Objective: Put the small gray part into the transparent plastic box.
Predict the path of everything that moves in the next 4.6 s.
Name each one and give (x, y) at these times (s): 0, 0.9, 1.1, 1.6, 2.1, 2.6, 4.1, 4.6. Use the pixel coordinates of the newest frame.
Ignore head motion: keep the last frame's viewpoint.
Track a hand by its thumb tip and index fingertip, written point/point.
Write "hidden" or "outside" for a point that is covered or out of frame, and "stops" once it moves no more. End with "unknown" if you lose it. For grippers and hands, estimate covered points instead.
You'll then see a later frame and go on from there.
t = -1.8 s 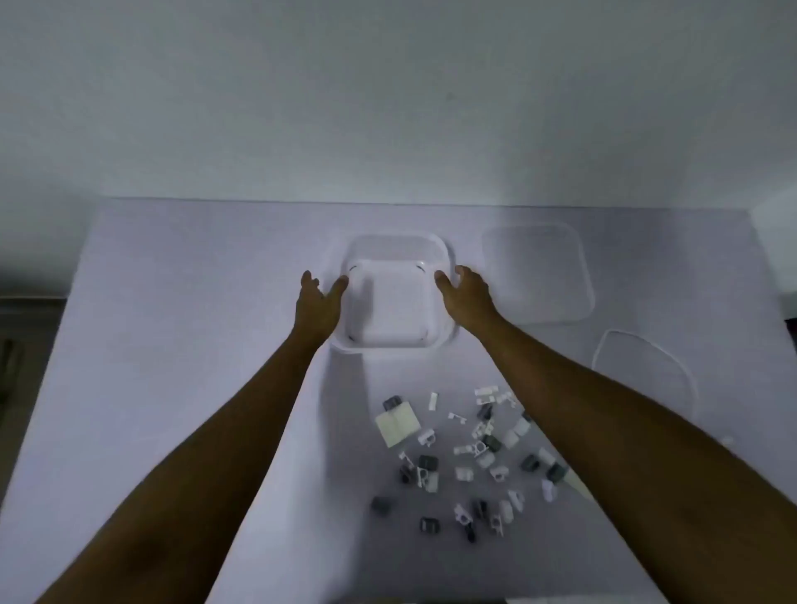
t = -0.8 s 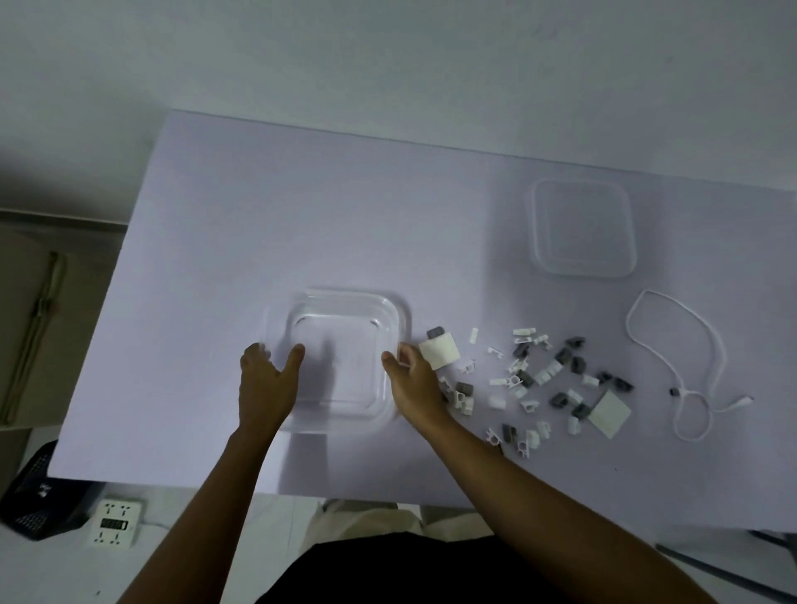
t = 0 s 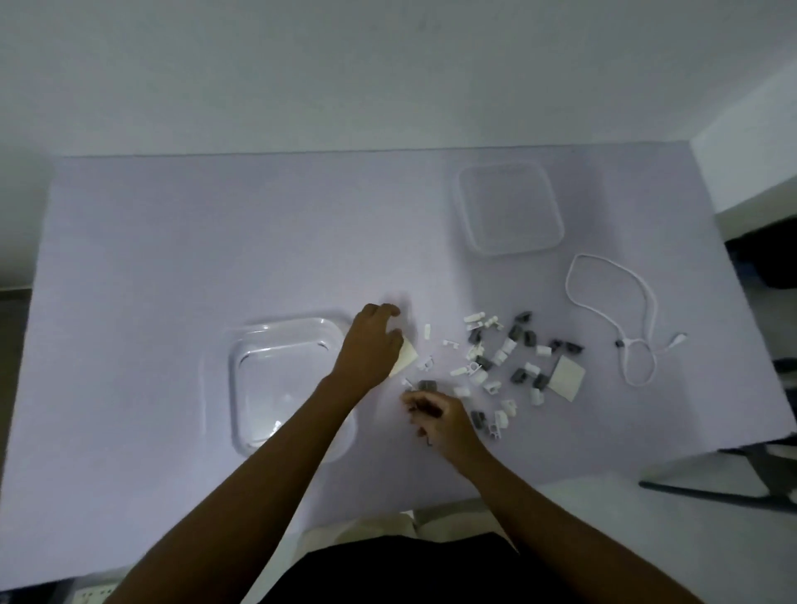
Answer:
bunch of small gray clips: (426, 406) (442, 384) (480, 398) (490, 365) (512, 375) (549, 365) (529, 330) (613, 356)
bunch of small gray clips: (392, 335) (401, 333) (403, 375) (404, 385) (428, 379) (458, 372) (504, 314) hidden
left hand: (395, 327)/(395, 310) (395, 338)/(412, 327) (403, 357)/(412, 369) (408, 386)/(407, 401) (421, 410)/(410, 414) (459, 362)/(463, 367) (520, 296)/(518, 314) (547, 316)/(509, 304)
right hand: (416, 411)/(402, 405) (437, 385)/(435, 386) (490, 377)/(481, 391) (493, 365)/(489, 359) (506, 364)/(501, 366) (535, 343)/(539, 354) (528, 334)/(536, 337) (609, 344)/(595, 346)

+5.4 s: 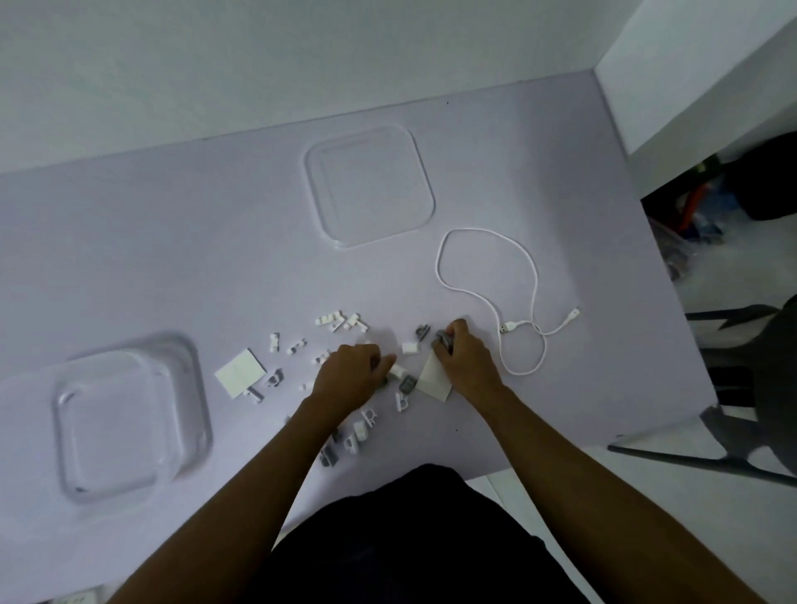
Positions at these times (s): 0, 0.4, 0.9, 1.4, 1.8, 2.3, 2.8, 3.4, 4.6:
bunch of small gray clips: (445, 339) (429, 324) (415, 317) (300, 370) (156, 416) (127, 432) (79, 478) (92, 475) (92, 475)
bunch of small gray clips: hidden hidden hidden (145, 429) hidden hidden hidden (85, 455) (85, 455)
left hand: (389, 354)/(369, 375) (386, 373)/(368, 377) (356, 379)/(342, 399) (135, 434)/(106, 471) (101, 451)/(102, 463) (43, 455)/(53, 446) outside/(2, 435) outside/(6, 436) (283, 466)/(289, 446)
right hand: (436, 340)/(447, 336) (421, 326)/(430, 320) (410, 324)/(414, 318) (280, 351)/(269, 350) (121, 398)/(116, 404) (97, 436)/(104, 438) (36, 473)/(57, 471) (99, 480)/(91, 464) (334, 462)/(330, 455)

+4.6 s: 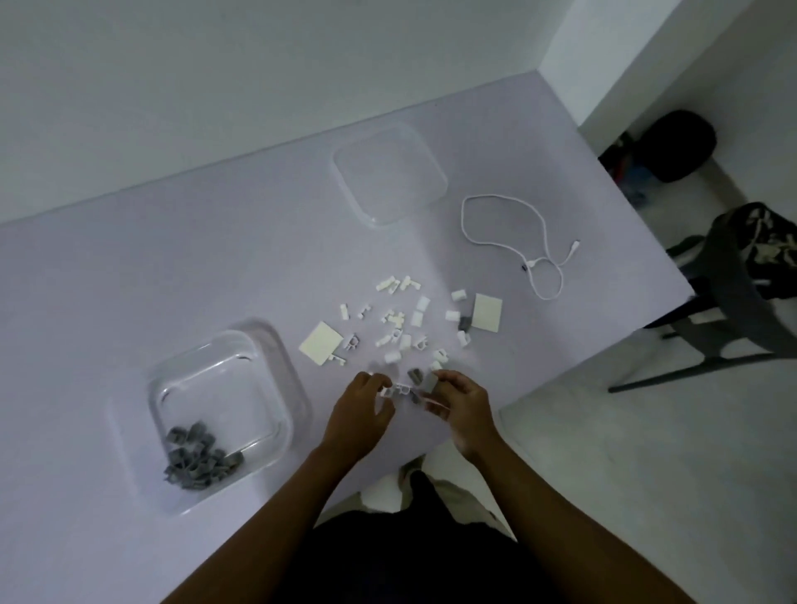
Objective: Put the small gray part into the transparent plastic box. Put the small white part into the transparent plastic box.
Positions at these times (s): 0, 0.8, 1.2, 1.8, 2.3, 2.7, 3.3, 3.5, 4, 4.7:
few small gray clips: (423, 384) (410, 376) (480, 345) (524, 339) (400, 345) (287, 395) hidden hidden hidden hidden
bunch of small white clips: hidden hidden hidden hidden hidden hidden (346, 399) (346, 399) (346, 399) (360, 380)
left hand: (391, 397)/(390, 382) (368, 373)/(379, 372) (431, 324)/(430, 339) (469, 318)/(471, 332) (301, 352)/(302, 383) (190, 444)/(191, 448) (137, 449)/(123, 445) (107, 445)/(113, 437) (115, 444)/(116, 439) (353, 382)/(365, 363)
right hand: (433, 384)/(428, 380) (411, 375)/(421, 376) (491, 332)/(480, 344) (533, 319)/(522, 333) (375, 329)/(378, 348) (246, 383)/(251, 407) (191, 433)/(195, 443) (181, 453)/(176, 457) (216, 441)/(201, 438) (400, 394)/(392, 380)

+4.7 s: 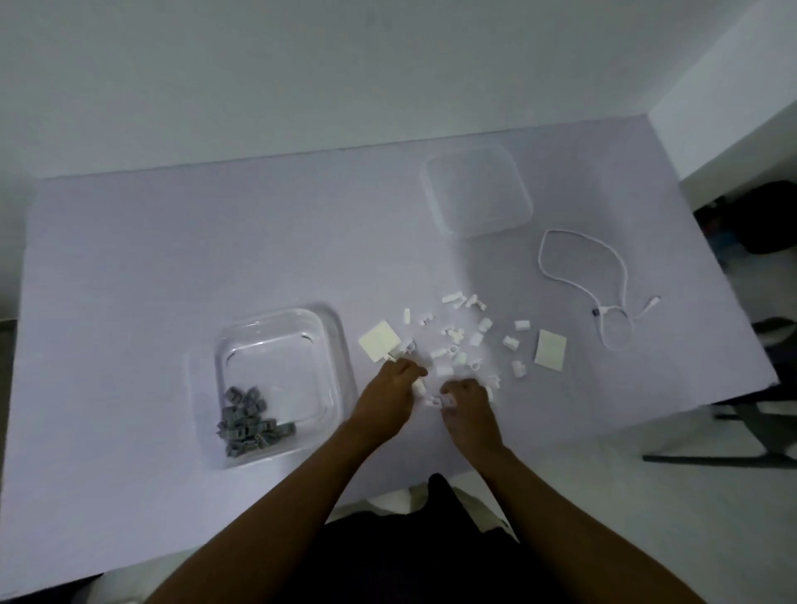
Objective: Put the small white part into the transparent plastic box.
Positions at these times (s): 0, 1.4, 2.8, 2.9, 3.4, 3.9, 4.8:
bunch of small white clips: (420, 387) hidden hidden (419, 337) (432, 345) (463, 339) hidden
bunch of small white clips: (448, 399) (489, 361) (471, 358) (468, 359) (481, 352) (528, 337) (574, 336)
left hand: (410, 388)/(424, 371) (454, 394)/(436, 399) (422, 344)/(406, 346) (425, 333)/(415, 348) (431, 330)/(437, 334) (467, 326)/(472, 324) (497, 332)/(482, 338)
right hand: (449, 410)/(443, 394) (485, 346)/(483, 360) (465, 360)/(456, 349) (461, 360)/(456, 349) (474, 355)/(471, 350) (522, 314)/(522, 331) (562, 312)/(565, 329)

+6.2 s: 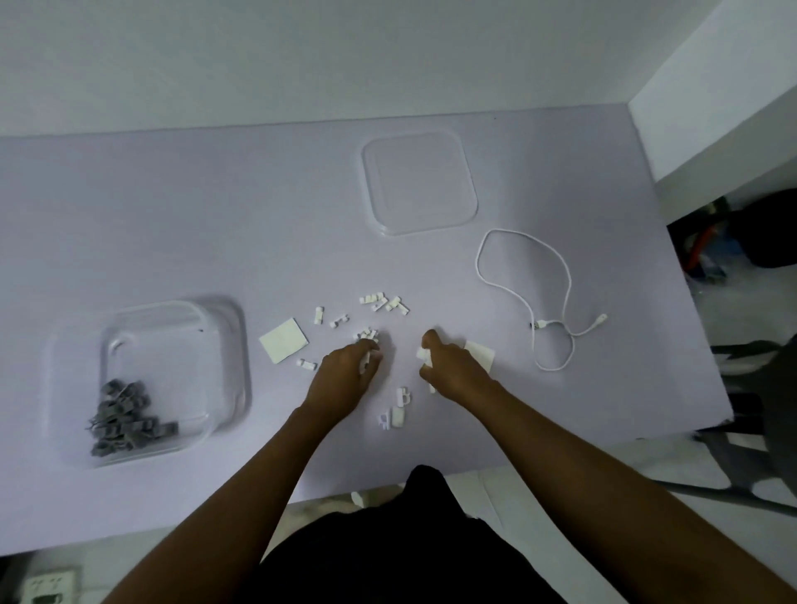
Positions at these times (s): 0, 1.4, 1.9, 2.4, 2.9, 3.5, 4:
bunch of small white clips: (366, 361) (209, 399) (198, 406) (187, 412) stops
bunch of small white clips: (426, 356) (235, 358) (199, 393) (184, 401) (196, 405) stops
few small white clips: hidden (358, 420) (358, 420) (358, 420) (385, 416) (462, 417) (444, 382)
left hand: (374, 352)/(373, 347) (173, 409)/(179, 388) (26, 396)/(60, 394) (55, 382)/(43, 374) (291, 383)/(290, 365) (397, 408)/(397, 399) (420, 404)/(406, 378)
right hand: (423, 365)/(428, 348) (183, 366)/(197, 359) (176, 408)/(183, 396) (153, 406)/(160, 391) (394, 435)/(389, 411) (470, 412)/(461, 399) (432, 389)/(437, 379)

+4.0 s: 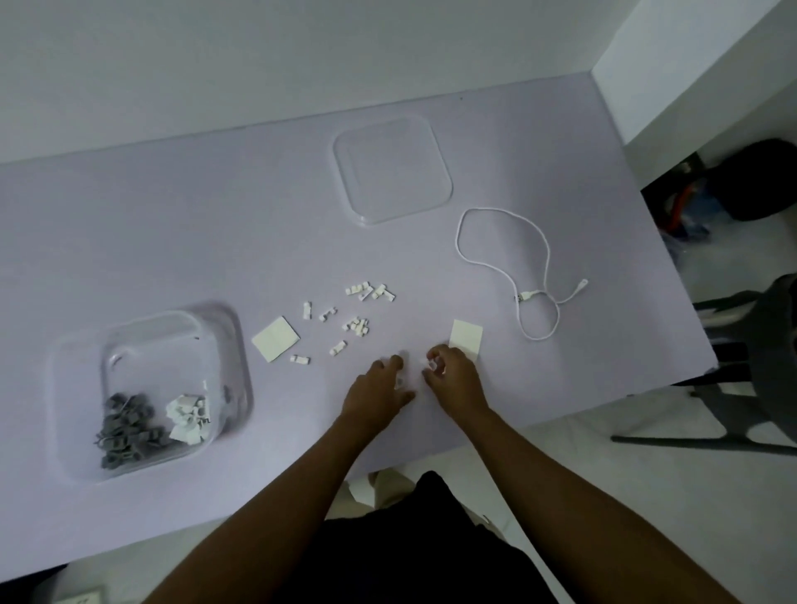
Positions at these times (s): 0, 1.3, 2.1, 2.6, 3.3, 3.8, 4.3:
few small white clips: (435, 362) (143, 417) hidden hidden hidden hidden hidden
few narrow white clips: (300, 360) (300, 360) (300, 360) (298, 359) hidden hidden (324, 314)
left hand: (414, 386)/(398, 364) (100, 399)/(93, 387) (56, 396)/(38, 394) (256, 353)/(262, 340) (288, 344)/(293, 351) (325, 310)/(314, 304) (313, 301)/(315, 312)
right hand: (424, 371)/(429, 361) (135, 380)/(160, 401) (133, 424)/(155, 424) (334, 359)/(325, 346) (378, 326)/(375, 330) (344, 335)/(345, 318) (362, 321)/(362, 324)

